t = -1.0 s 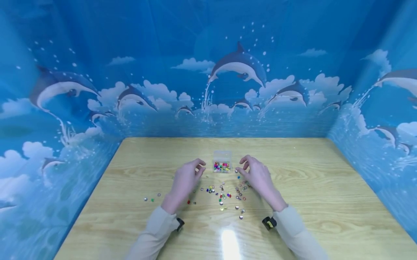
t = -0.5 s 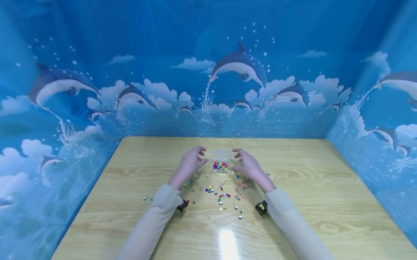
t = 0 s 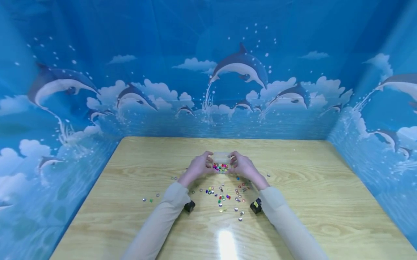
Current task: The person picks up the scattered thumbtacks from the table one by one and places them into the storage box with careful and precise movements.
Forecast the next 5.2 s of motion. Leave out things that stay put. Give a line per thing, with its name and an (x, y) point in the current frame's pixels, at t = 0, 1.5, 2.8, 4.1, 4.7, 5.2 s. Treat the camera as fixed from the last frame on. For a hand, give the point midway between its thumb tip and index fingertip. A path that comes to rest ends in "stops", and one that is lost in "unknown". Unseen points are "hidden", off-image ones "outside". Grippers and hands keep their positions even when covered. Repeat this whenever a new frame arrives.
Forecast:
small clear plastic storage box: (221, 164) (223, 175) stops
silver thumbtack: (268, 176) hidden (252, 169) (228, 170) hidden hidden
left hand: (214, 163) (218, 176) stops
right hand: (227, 164) (242, 165) (252, 170) (228, 172) (247, 166) (258, 185)

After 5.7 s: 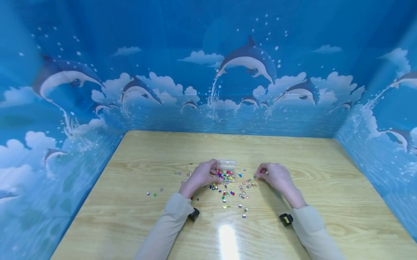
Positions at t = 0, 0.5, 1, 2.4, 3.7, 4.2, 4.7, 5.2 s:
red thumbtack: (256, 176) (235, 170) (231, 169) hidden hidden hidden hidden hidden
silver thumbtack: hidden hidden hidden hidden hidden (254, 176) (255, 173) (237, 172)
right hand: (257, 176) (233, 173) (231, 169) (244, 170) (246, 167) (255, 176) (254, 173) (237, 173)

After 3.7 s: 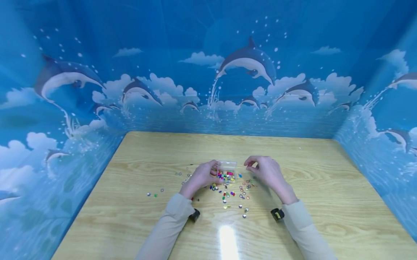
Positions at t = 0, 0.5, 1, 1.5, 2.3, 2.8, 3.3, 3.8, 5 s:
silver thumbtack: hidden (255, 176) (255, 174) (237, 172) hidden hidden hidden hidden hidden
greenish metallic thumbtack: (255, 179) (255, 179) (255, 179) (255, 179) (255, 179) (254, 179) (248, 174) (233, 172) hidden
right hand: (246, 168) (256, 176) (254, 174) (237, 174) (254, 174) (255, 179) (247, 175) (232, 174) (255, 187)

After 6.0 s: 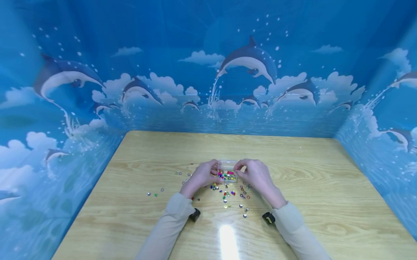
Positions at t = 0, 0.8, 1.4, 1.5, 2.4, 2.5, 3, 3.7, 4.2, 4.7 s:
metallic thumbtack: hidden hidden (251, 180) (251, 181) (248, 173) (248, 173) (235, 167) hidden hidden hidden
right hand: (235, 172) (248, 176) (251, 181) (251, 182) (249, 175) (249, 173) (235, 169) (246, 173) (251, 186) (248, 179)

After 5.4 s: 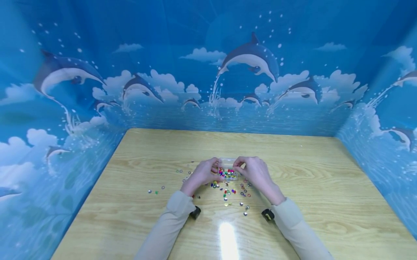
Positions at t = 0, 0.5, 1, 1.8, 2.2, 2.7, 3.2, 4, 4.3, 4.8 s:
red-rimmed thumbtack: hidden hidden (248, 179) (239, 170) (229, 166) hidden hidden hidden hidden hidden
blue thumbtack: (241, 173) (241, 173) (241, 173) (241, 173) (241, 173) (241, 173) (241, 173) (238, 170) (240, 170) (235, 167)
right hand: (234, 169) (242, 169) (249, 181) (238, 172) (230, 167) (238, 161) (241, 170) (237, 170) (240, 169) (235, 169)

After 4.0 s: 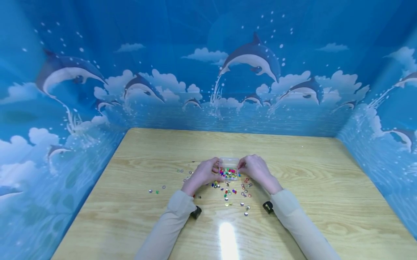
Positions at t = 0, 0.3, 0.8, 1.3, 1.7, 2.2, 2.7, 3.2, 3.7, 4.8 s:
green thumbtack: hidden hidden hidden hidden (240, 175) (239, 176) (238, 171) (229, 166) hidden hidden
yellow thumbtack: hidden hidden hidden hidden hidden hidden hidden hidden (246, 178) (241, 169)
right hand: (238, 170) (241, 169) (236, 169) (234, 166) (243, 167) (239, 177) (238, 172) (230, 166) (244, 169) (241, 171)

